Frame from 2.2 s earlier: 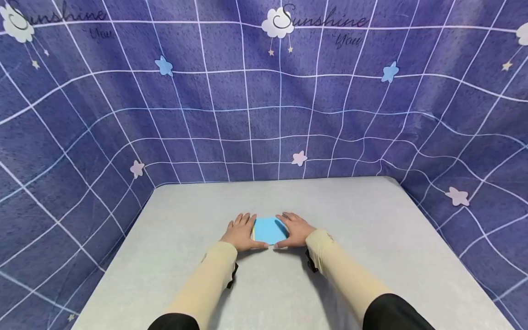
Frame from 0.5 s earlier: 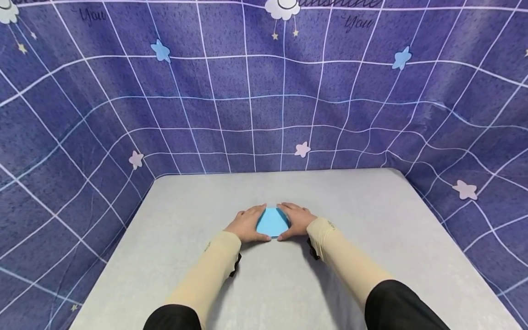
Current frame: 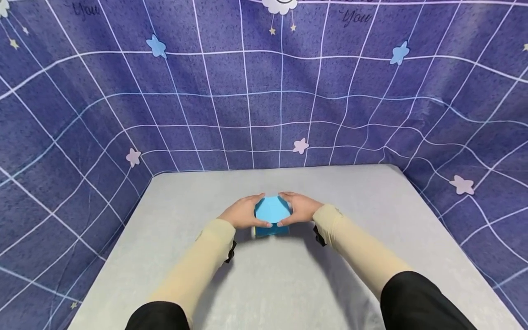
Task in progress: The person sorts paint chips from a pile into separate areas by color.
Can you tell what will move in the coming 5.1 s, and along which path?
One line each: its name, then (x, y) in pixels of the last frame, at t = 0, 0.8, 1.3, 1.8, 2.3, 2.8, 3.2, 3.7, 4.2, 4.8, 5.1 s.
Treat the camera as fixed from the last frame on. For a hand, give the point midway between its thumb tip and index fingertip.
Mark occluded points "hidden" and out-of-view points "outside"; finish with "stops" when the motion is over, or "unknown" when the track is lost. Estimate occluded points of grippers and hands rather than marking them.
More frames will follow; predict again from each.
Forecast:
blue square paint chip: (272, 210) (310, 209) (341, 218) (340, 224) (329, 224) stops
blue square paint chip: (271, 229) (271, 229) (271, 229) (271, 229) (271, 229) (264, 224) (262, 221) (265, 219) (267, 209) (291, 205) (310, 204)
left hand: (263, 208) (295, 209) (323, 218) (323, 222) (278, 213) (260, 222) (261, 222) (262, 218) (264, 210) (283, 204) (299, 206)
right hand: (274, 208) (307, 209) (334, 220) (330, 221) (288, 215) (265, 220) (265, 221) (267, 220) (270, 212) (291, 204) (309, 205)

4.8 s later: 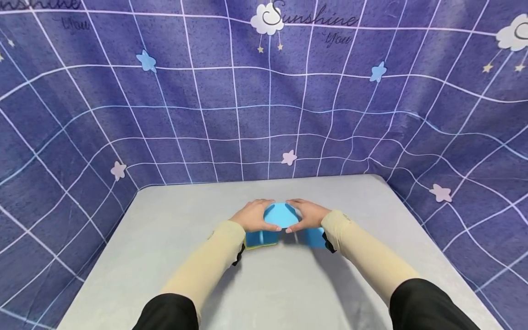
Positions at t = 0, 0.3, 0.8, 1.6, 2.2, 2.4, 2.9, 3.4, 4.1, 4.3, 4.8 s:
blue square paint chip: (282, 215) (301, 214) (321, 220) (322, 225) (314, 228) stops
blue square paint chip: (262, 237) (262, 237) (262, 237) (262, 237) (262, 237) (262, 237) (250, 230) (250, 230) (270, 224) (288, 224) (327, 227)
left hand: (273, 214) (288, 216) (303, 221) (308, 225) (252, 223) (249, 228) (249, 232) (250, 232) (260, 224) (271, 224) (298, 226)
right hand: (281, 214) (298, 215) (312, 221) (318, 228) (264, 228) (255, 230) (256, 231) (254, 231) (271, 223) (282, 222) (308, 225)

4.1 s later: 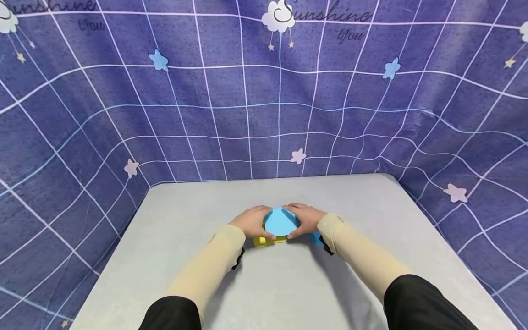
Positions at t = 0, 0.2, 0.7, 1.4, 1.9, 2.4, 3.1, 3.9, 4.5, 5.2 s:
blue square paint chip: (280, 223) (297, 222) (334, 226) (344, 231) (325, 235) stops
yellow square paint chip: (266, 240) (266, 240) (266, 240) (266, 240) (266, 240) (266, 240) (268, 231) (270, 228) (259, 229) (219, 238)
left hand: (268, 223) (280, 223) (306, 224) (323, 231) (298, 224) (264, 226) (261, 233) (263, 227) (252, 229) (214, 237)
right hand: (280, 221) (291, 221) (317, 224) (336, 231) (317, 227) (277, 225) (266, 231) (265, 227) (256, 228) (218, 237)

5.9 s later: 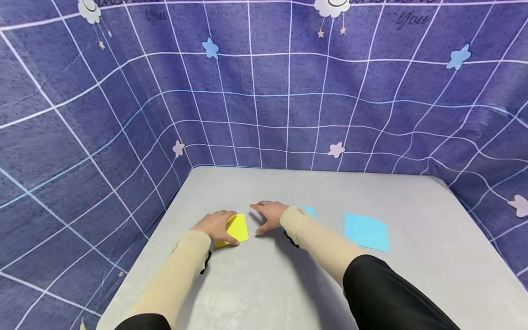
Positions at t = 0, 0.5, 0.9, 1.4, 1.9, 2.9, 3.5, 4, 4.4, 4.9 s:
blue square paint chip: (308, 213) (308, 213) (308, 213) (308, 219) (307, 221) (307, 218) (306, 221) (305, 220) (307, 220) (329, 221)
left hand: (232, 227) (279, 217) (289, 219) (288, 220) (291, 221) (291, 217) (288, 217) (288, 217) (289, 217) (308, 218)
right hand: (248, 219) (288, 216) (301, 218) (302, 220) (300, 218) (301, 217) (301, 219) (300, 219) (301, 219) (320, 219)

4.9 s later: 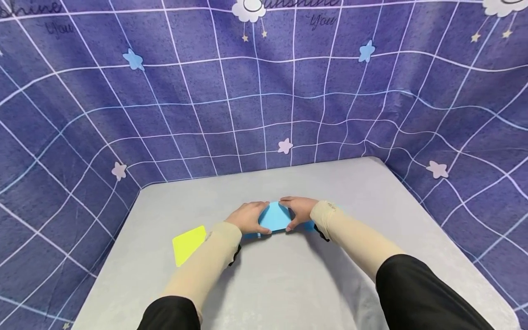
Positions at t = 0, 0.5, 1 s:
blue square paint chip: (276, 216) (302, 214) (321, 216)
left hand: (265, 216) (291, 213) (310, 214)
right hand: (276, 216) (303, 213) (322, 214)

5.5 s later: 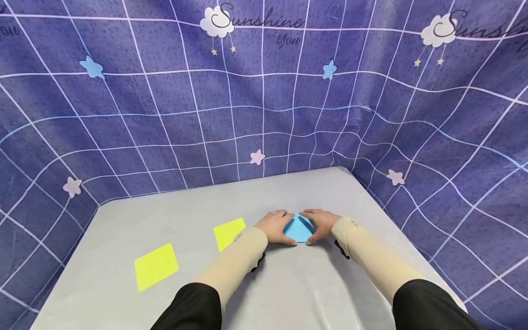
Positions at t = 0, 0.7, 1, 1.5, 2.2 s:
yellow square paint chip: (229, 234) (229, 234) (210, 238) (205, 236) (170, 248)
left hand: (289, 228) (229, 231) (224, 236) (225, 233) (206, 235)
right hand: (297, 227) (244, 231) (231, 233) (231, 233) (213, 236)

